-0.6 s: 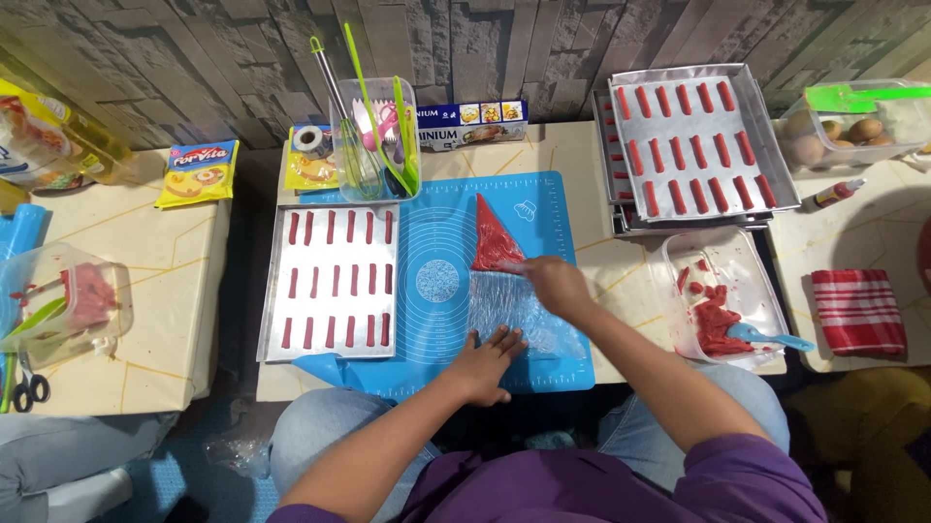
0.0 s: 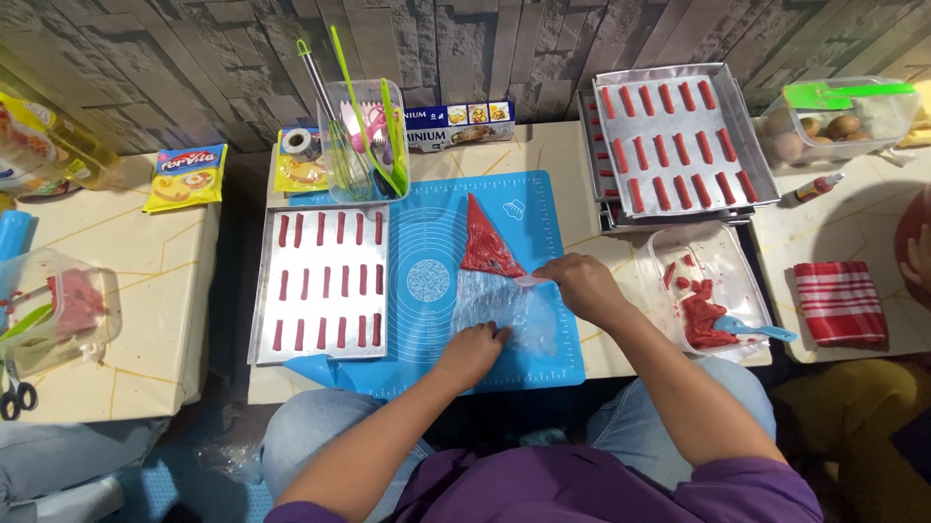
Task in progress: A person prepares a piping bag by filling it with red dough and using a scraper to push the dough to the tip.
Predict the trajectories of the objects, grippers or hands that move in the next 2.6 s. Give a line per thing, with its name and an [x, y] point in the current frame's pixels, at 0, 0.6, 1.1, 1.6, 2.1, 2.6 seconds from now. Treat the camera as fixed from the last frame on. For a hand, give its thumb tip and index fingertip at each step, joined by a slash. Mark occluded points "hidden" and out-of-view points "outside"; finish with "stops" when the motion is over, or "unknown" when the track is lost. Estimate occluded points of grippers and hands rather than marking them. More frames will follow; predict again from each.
clear piping bag with red dough: [490, 275] [477, 281] [476, 282] [470, 279] [474, 277] [478, 283]
small pale pink scraper: [532, 280] [512, 323] [501, 314] [489, 293] [491, 281] [481, 307]
left hand: [492, 348]/[500, 335] [504, 375]/[525, 346] [517, 363]/[526, 360] [519, 358]/[519, 365] [513, 357]/[516, 364] [521, 370]/[525, 374]
right hand: [556, 274]/[536, 275] [534, 318]/[520, 318] [517, 308]/[513, 306] [501, 286]/[499, 285] [510, 276]/[504, 274] [494, 304]/[494, 306]

